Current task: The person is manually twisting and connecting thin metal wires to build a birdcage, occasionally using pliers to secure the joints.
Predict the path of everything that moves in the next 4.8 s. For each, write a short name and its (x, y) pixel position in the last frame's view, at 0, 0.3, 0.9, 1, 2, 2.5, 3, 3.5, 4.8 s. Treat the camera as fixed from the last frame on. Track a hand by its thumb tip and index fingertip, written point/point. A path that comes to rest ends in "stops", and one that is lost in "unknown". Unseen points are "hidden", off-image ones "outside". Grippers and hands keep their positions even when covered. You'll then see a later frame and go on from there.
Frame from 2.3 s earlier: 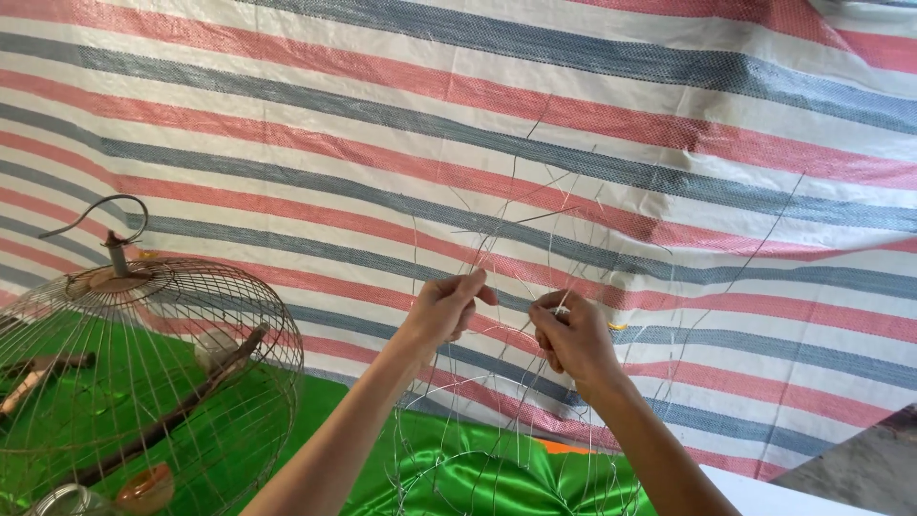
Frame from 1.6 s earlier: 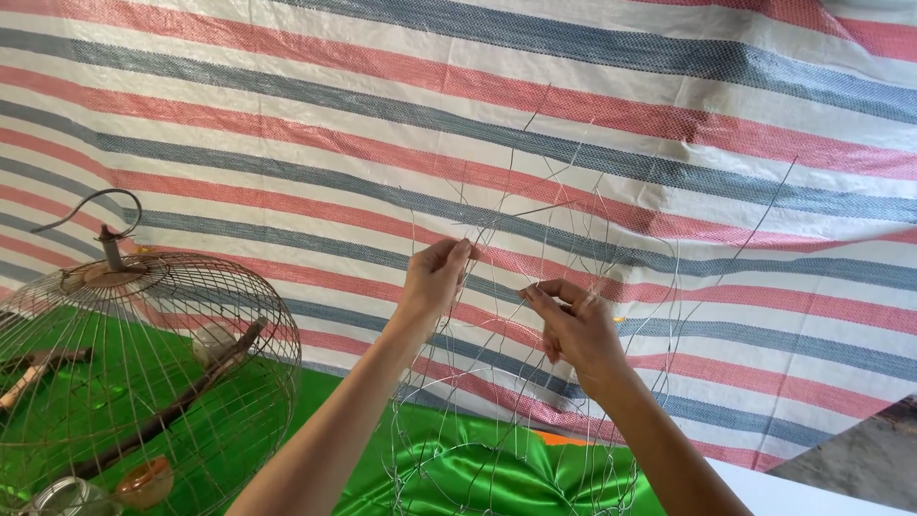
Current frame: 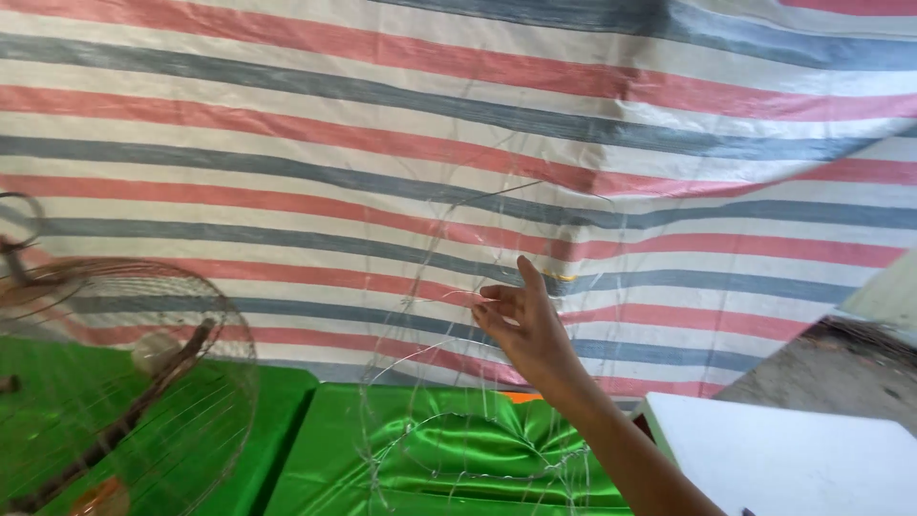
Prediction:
right hand: (478, 313)/(520, 259) (529, 356)/(553, 287) (596, 419)/(585, 396) (595, 426)/(584, 405) (602, 437)/(610, 411) (601, 507)/(608, 438) (598, 446)/(587, 443) (589, 446)/(574, 445) (595, 447)/(592, 438)

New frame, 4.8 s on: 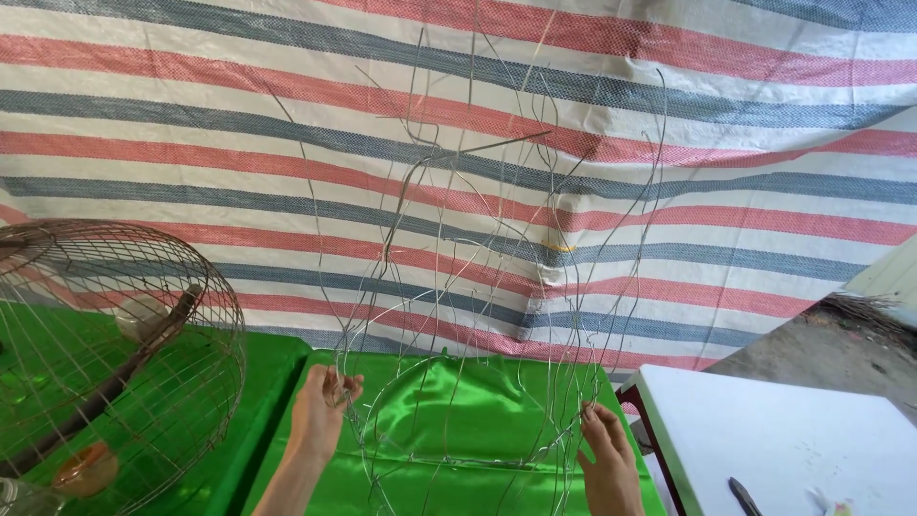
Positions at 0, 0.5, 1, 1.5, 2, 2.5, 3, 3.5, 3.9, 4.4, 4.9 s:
unfinished silver wire cage frame: (476, 315) (470, 326) (461, 337) (437, 338) (452, 338) (457, 332) (461, 346) stops
left hand: (325, 371)/(336, 380) (313, 377)/(324, 387) (310, 397)/(327, 409) (320, 418)/(318, 415) (312, 394)/(321, 406) (313, 387)/(324, 400) (306, 382)/(329, 392) (352, 473)/(350, 451) (365, 488)/(371, 468) (356, 482)/(365, 466) (355, 478)/(362, 469)
right hand: (587, 419)/(584, 410) (588, 451)/(590, 438) (602, 433)/(603, 417) (551, 408)/(557, 383) (541, 406)/(555, 380) (574, 378)/(569, 375) (545, 390)/(548, 346) (516, 397)/(555, 338) (505, 410)/(535, 353) (497, 420)/(497, 393) (432, 445)/(445, 399)

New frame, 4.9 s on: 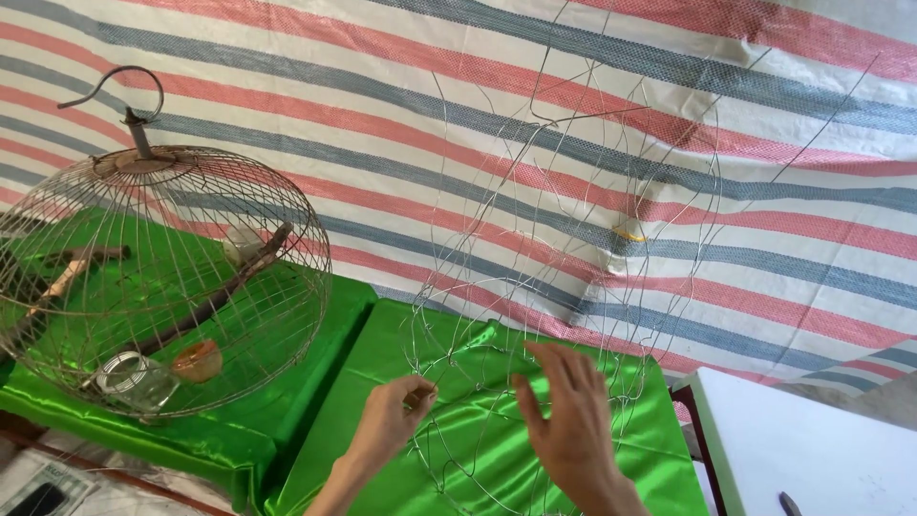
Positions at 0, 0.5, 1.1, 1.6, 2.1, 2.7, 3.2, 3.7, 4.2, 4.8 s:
left hand: (429, 403)/(436, 397) (406, 418)/(404, 408) (411, 453)/(412, 455) (415, 447)/(411, 452) (417, 441)/(413, 440) (415, 441)/(416, 437) (396, 432)/(401, 423) (409, 429)/(418, 424) (415, 433)/(415, 414) (426, 438)/(428, 433)
right hand: (515, 378)/(530, 341) (465, 352)/(481, 337) (520, 351)/(522, 330) (487, 368)/(499, 344) (487, 376)/(496, 386) (498, 362)/(496, 375) (502, 354)/(501, 369) (513, 345)/(510, 361) (515, 343)/(512, 359) (524, 347)/(530, 365)

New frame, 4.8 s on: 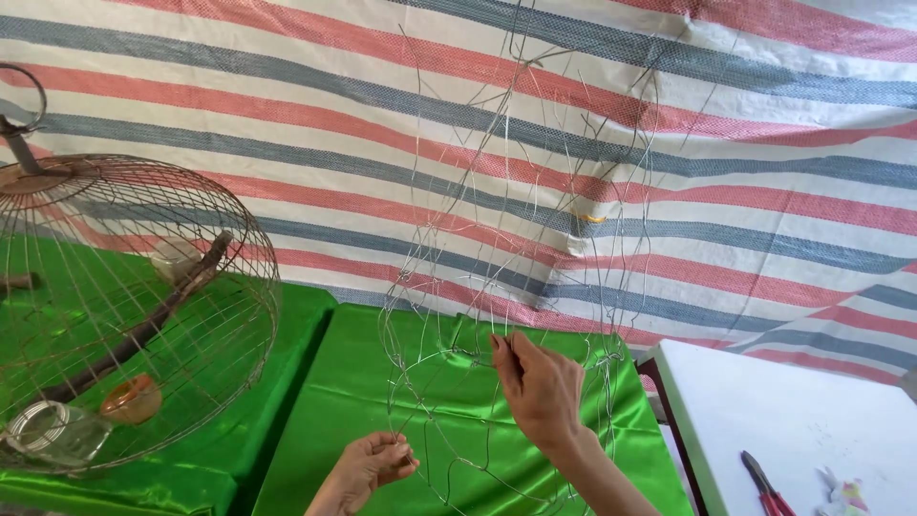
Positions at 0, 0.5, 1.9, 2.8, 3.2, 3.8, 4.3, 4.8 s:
unfinished silver wire cage frame: (509, 287) (510, 276) (486, 288) (493, 296) (504, 296) (491, 270) (489, 285) (487, 286)
left hand: (401, 450)/(403, 444) (417, 433)/(418, 421) (490, 424)/(472, 396) (468, 433)/(464, 418) (358, 332)/(366, 325) (400, 263)/(403, 255) (399, 309)/(414, 272) (396, 307)/(411, 284)
right hand: (496, 350)/(504, 367) (530, 332)/(539, 348) (536, 351)/(537, 333) outside (685, 417)/(683, 400) (615, 385)/(611, 382) (618, 387)/(602, 381) (567, 307)/(606, 274)

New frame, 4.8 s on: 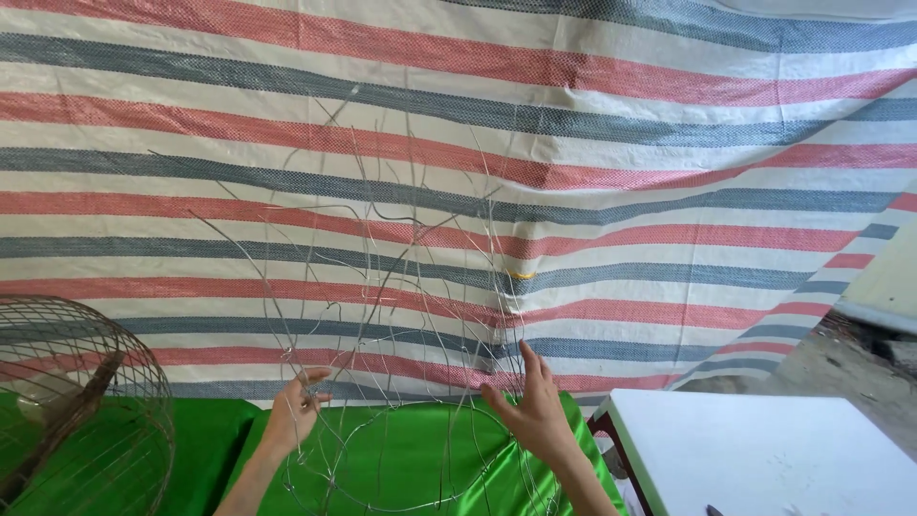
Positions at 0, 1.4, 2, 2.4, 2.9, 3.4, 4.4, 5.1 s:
unfinished silver wire cage frame: (413, 370) (418, 372) (398, 345) (387, 360) (404, 429) (392, 429) (429, 418) (418, 410)
left hand: (316, 408)/(331, 379) (323, 406)/(334, 377) (287, 380)/(301, 356) (267, 408)/(279, 386) outside/(286, 485) outside outside outside/(318, 512)
right hand: (485, 389)/(523, 345) (539, 421)/(525, 418) (538, 395)/(515, 399) (544, 410)/(535, 401) (555, 444)/(528, 448) (552, 441)/(523, 440) (584, 439)/(553, 432) (554, 430)/(542, 420)

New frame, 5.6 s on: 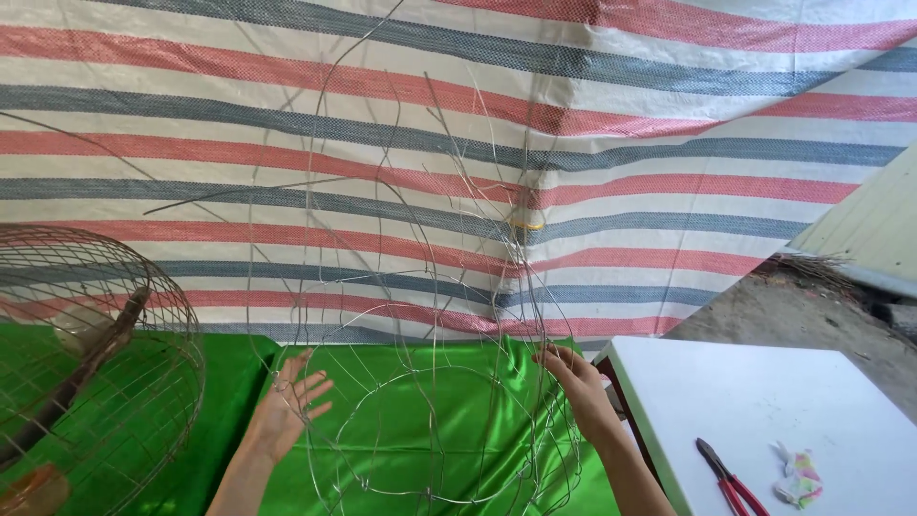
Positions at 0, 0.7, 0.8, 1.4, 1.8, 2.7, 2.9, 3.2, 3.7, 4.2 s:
unfinished silver wire cage frame: (423, 337) (405, 348) (407, 346) (422, 348) (432, 345) (469, 337) (472, 335) (480, 338) (487, 339) (470, 335)
left hand: (288, 365)/(309, 352) (320, 373)/(313, 357) (322, 371)/(314, 349) (317, 378)/(326, 355) (319, 375)/(323, 339) (349, 359)/(369, 295) (353, 363)/(373, 306) (367, 369)/(391, 309) (362, 382)/(395, 315) (349, 364)/(367, 309)
right hand: (549, 358)/(537, 351) (541, 386)/(540, 377) (548, 384)/(544, 382) (575, 376)/(559, 380) (578, 376)/(560, 380) (585, 373)/(558, 380) (582, 372)/(557, 380) (598, 370)/(561, 381) (588, 370)/(563, 382) (579, 372)/(555, 375)

